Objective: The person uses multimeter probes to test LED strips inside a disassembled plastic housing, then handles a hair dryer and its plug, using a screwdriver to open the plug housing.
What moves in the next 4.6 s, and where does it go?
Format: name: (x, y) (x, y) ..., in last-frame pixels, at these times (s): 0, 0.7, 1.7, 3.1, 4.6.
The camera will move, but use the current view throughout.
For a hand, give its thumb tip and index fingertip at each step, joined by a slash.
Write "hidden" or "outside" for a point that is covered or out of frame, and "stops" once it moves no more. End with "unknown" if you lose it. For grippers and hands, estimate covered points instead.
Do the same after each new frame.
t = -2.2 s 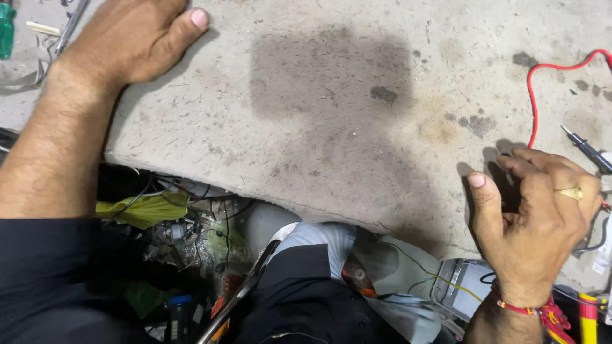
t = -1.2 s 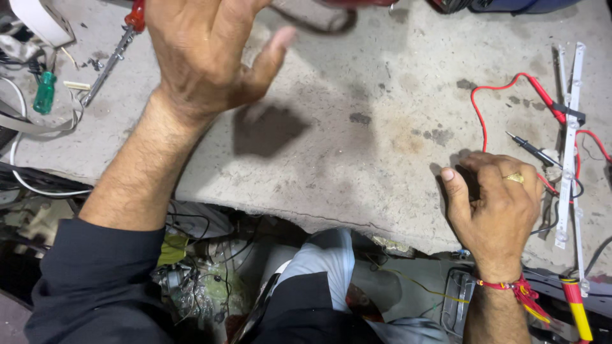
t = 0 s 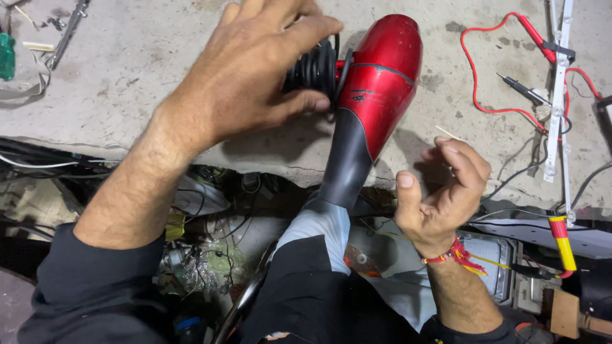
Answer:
red and black hair dryer with cord: (375, 96) (388, 79) (540, 56) (450, 12) (396, 23)
white three-pin plug: hidden (211, 108) hidden (135, 123) (211, 223)
left hand: (323, 112)/(337, 31) (332, 124)/(349, 28) (202, 54)/outside (165, 114)/(129, 101) (189, 199)/(226, 217)
right hand: (407, 166)/(455, 144) (364, 101)/(412, 53) (539, 77)/(564, 34) (343, 63)/(370, 42) (273, 214)/(304, 213)

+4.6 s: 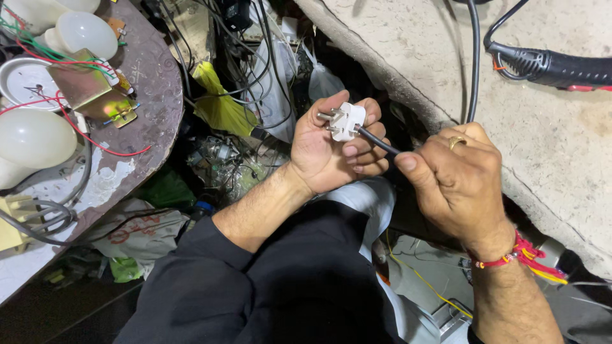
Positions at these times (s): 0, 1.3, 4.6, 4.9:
white three-pin plug: (346, 121) (515, 91) (548, 149) (521, 167)
left hand: (342, 89)/(362, 125) (502, 85)/(520, 76) (577, 143)/(583, 141) (535, 149)/(531, 141)
right hand: (401, 151)/(425, 172) (575, 126)/outside outside outside

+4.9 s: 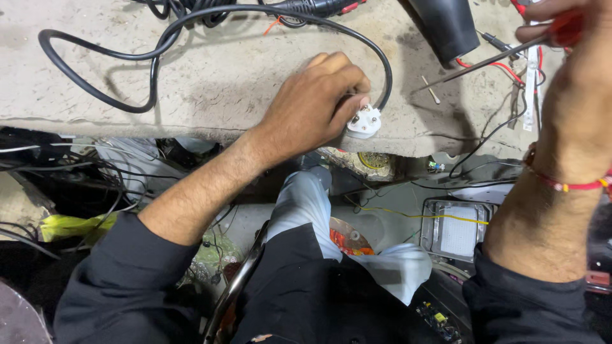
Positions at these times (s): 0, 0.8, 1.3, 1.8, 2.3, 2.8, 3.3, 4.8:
white three-pin plug: (363, 121) (367, 123) (350, 96) (350, 97) (351, 96) (349, 95) (350, 97) (357, 101)
long red-handled screwdriver: (531, 44) (489, 62) (437, 1) (410, 21) (434, 6) (408, 2) (409, 1) hidden
left hand: (359, 105)/(352, 100) (389, 150)/(369, 98) (353, 123)/(362, 83) (351, 125)/(363, 82) (354, 127)/(359, 79) (355, 126)/(356, 76) (366, 108)/(351, 76) (357, 121)/(361, 79)
right hand: (580, 4)/(523, 24) (505, 40)/(482, 54) outside outside/(417, 5) (394, 15)/(406, 20) (368, 32)/(386, 10) (370, 24)/(380, 1) unknown

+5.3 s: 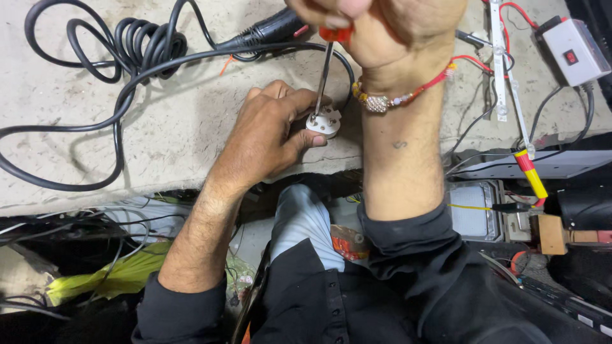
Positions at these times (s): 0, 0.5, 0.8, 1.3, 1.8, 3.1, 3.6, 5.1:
long red-handled screwdriver: hidden (339, 29) (347, 30) (343, 23) (363, 35) (406, 43) (403, 60) (348, 65)
left hand: (329, 144)/(326, 103) (328, 143)/(321, 99) (329, 141)/(320, 100) (329, 139)/(322, 99) (331, 139)/(325, 98) (306, 87)/(295, 65) (337, 142)/(336, 107) (333, 134)/(322, 117)

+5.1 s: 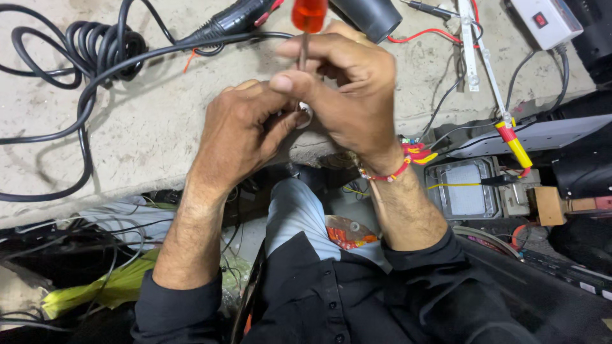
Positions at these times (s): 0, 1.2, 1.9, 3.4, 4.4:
white three-pin plug: (303, 108) (302, 109) (288, 94) (328, 56) (353, 18)
long red-handled screwdriver: (305, 43) (337, 35) (403, 14) (311, 6) (311, 6)
white plug cover: hidden hidden (281, 106) (279, 86) hidden
left hand: (305, 118)/(292, 102) (313, 131)/(299, 98) (299, 114)/(272, 57) (292, 102)/(256, 32) (341, 45)/(325, 9)
right hand: (277, 78)/(284, 38) (313, 67)/(318, 36) outside (334, 60)/(324, 35) (379, 8)/outside

